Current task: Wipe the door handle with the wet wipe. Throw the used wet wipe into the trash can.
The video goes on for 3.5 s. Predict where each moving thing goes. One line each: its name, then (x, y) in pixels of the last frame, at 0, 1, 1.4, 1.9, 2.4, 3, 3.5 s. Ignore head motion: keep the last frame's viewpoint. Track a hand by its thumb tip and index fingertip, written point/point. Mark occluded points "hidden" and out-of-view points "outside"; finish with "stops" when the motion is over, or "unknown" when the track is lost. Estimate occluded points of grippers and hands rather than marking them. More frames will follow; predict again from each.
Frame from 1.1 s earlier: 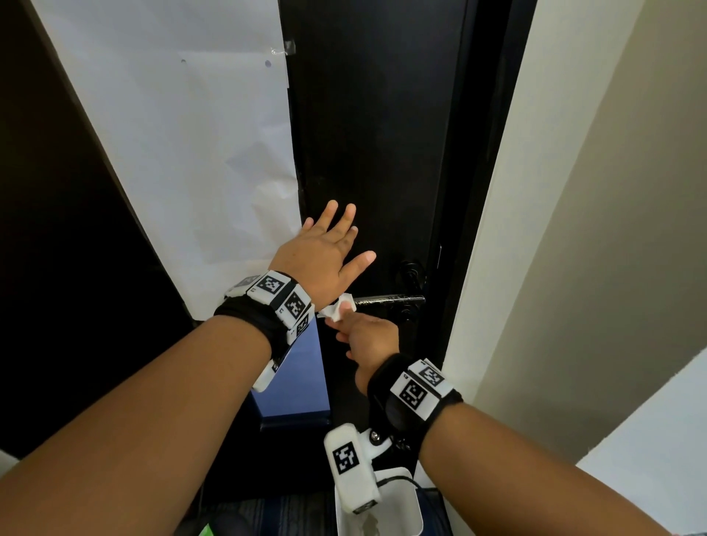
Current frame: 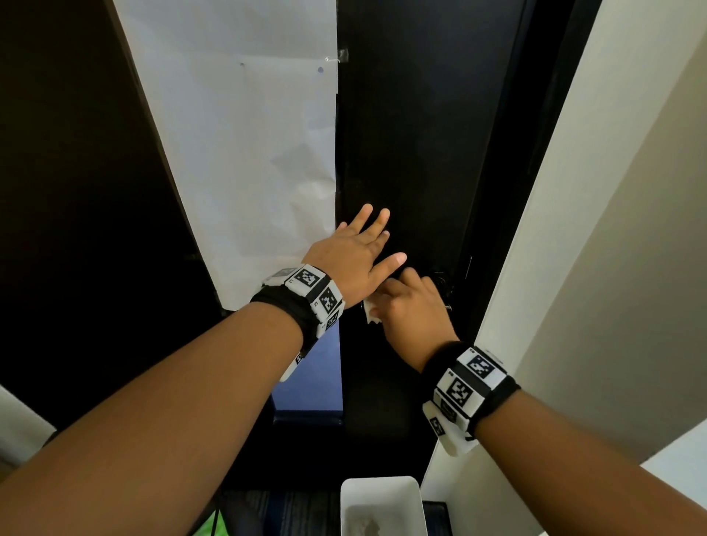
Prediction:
white wet wipe: (371, 311) (455, 308) (420, 319) (370, 365) (409, 460) (404, 500) (393, 529)
left hand: (399, 255)/(388, 232) (401, 258)/(388, 232) (407, 257)/(389, 234) (395, 277)/(371, 254) (354, 334)/(353, 332) (378, 483)/(378, 483) (385, 516)/(374, 492)
right hand: (380, 312)/(376, 305) (454, 305)/(449, 300) (430, 326)/(421, 320) (375, 355)/(373, 356) (417, 459)/(415, 465) (406, 504)/(401, 503) (403, 515)/(401, 502)

